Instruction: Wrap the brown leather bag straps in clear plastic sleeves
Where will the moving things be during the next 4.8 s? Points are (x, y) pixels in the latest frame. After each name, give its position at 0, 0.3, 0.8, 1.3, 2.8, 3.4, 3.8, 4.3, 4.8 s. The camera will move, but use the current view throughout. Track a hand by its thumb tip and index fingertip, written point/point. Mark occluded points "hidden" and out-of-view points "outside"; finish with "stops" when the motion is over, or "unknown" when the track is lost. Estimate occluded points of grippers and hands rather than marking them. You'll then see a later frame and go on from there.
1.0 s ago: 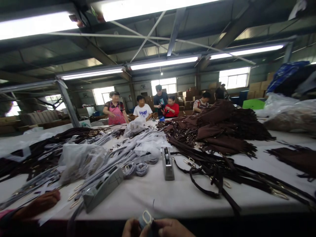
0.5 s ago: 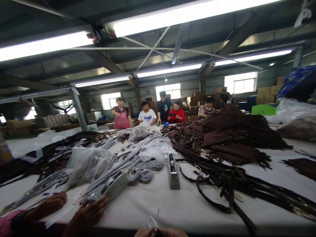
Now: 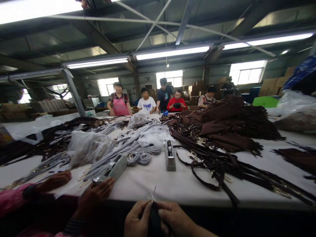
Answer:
brown leather strap: (155, 214) (155, 213) (155, 212) (155, 211) (158, 207) (164, 207) (160, 207) (158, 211) (159, 210)
clear plastic sleeve: (152, 197) (153, 193) (152, 192) (152, 195) (157, 209) (155, 210) (156, 206) (151, 205) (155, 205)
right hand: (158, 215)/(148, 210) (159, 210)/(152, 200) (158, 208)/(151, 199) (158, 209)/(150, 203) (158, 194)/(154, 190) (173, 209)/(173, 212) (162, 207)/(165, 213) (159, 204)/(161, 211) (160, 212)/(161, 217)

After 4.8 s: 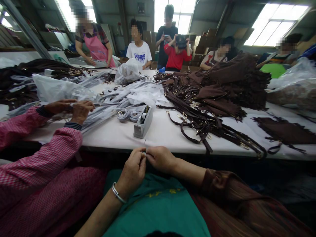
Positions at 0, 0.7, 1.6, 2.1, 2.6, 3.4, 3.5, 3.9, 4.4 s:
brown leather strap: (147, 157) (150, 164) (148, 163) (147, 163) (148, 159) (146, 157) (147, 158) (149, 154) (146, 158)
clear plastic sleeve: (144, 154) (142, 162) (145, 161) (145, 161) (145, 157) (143, 154) (143, 154) (145, 152) (143, 153)
right hand: (147, 158)/(148, 161) (158, 170)/(153, 169) (148, 162)/(149, 165) (150, 165)/(149, 165) (147, 160)/(146, 161) (149, 161)/(152, 164) (149, 163)/(151, 163) (148, 158)/(151, 162) (149, 161)/(150, 164)

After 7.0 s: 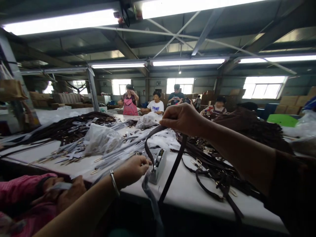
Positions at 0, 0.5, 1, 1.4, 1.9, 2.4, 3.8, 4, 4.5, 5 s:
brown leather strap: (158, 129) (159, 119) (171, 130) (183, 161) (171, 152) (181, 163) (181, 161) (181, 160) (180, 158) (182, 169)
clear plastic sleeve: (152, 197) (149, 180) (146, 183) (148, 184) (149, 176) (154, 175) (151, 173) (150, 181) (151, 177) (161, 185)
left hand: (150, 164)/(151, 167) (146, 156)/(149, 155) (151, 154)/(149, 156) (153, 154)/(149, 157) (154, 148)/(152, 151) (156, 139)/(153, 142) (159, 169)/(159, 168) (158, 170)/(159, 169) (159, 174)/(160, 171) (158, 156)/(158, 151)
right hand: (159, 119)/(165, 121) (161, 115)/(167, 116) (169, 140)/(161, 131) (157, 139)/(159, 143) (155, 134)/(153, 134) (157, 140)/(159, 141) (158, 139)/(160, 141) (158, 138)/(159, 140) (158, 139)/(160, 142) (161, 151)/(163, 155)

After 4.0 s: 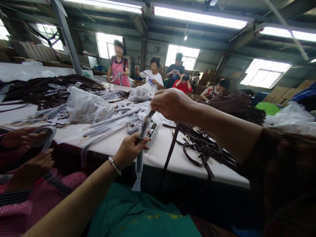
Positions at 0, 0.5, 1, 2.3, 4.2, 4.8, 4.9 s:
brown leather strap: (176, 134) (175, 132) (175, 142) (154, 132) (145, 130) (165, 121) (168, 122)
clear plastic sleeve: (141, 150) (141, 147) (152, 155) (148, 168) (122, 170) (154, 149) (158, 149)
left hand: (149, 141)/(150, 140) (150, 145)/(152, 142) (151, 127)/(151, 123) (149, 144)/(144, 154) (141, 132)/(138, 137) (165, 128)/(158, 128) (172, 124)/(166, 125)
right hand: (153, 107)/(155, 111) (154, 108)/(156, 113) (156, 123)/(157, 127) (158, 134)/(154, 132) unknown

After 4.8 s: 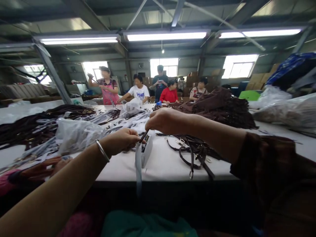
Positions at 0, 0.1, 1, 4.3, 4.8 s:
brown leather strap: (145, 136) (148, 135) (162, 122) hidden hidden
clear plastic sleeve: (138, 166) (142, 164) (158, 157) hidden hidden
brown leather strap: (187, 161) (187, 161) (187, 161) (182, 149) (192, 144)
left hand: (146, 142)/(141, 143) (150, 137)/(147, 138) (159, 126)/(155, 127) unknown
right hand: (150, 129)/(148, 133) (152, 134)/(149, 135) (169, 122)/(163, 121) (177, 145)/(177, 144) (196, 146)/(194, 145)

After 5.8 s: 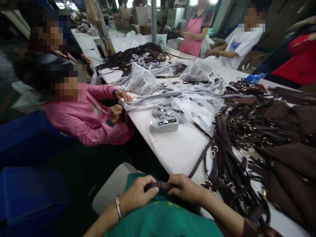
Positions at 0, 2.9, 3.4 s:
brown leather strap: (163, 187) (150, 136) hidden
left hand: (156, 190)/(155, 191) (148, 139)/(146, 148) unknown
right hand: (169, 194)/(169, 191) (162, 117)/(163, 119) (168, 106)/(170, 107)

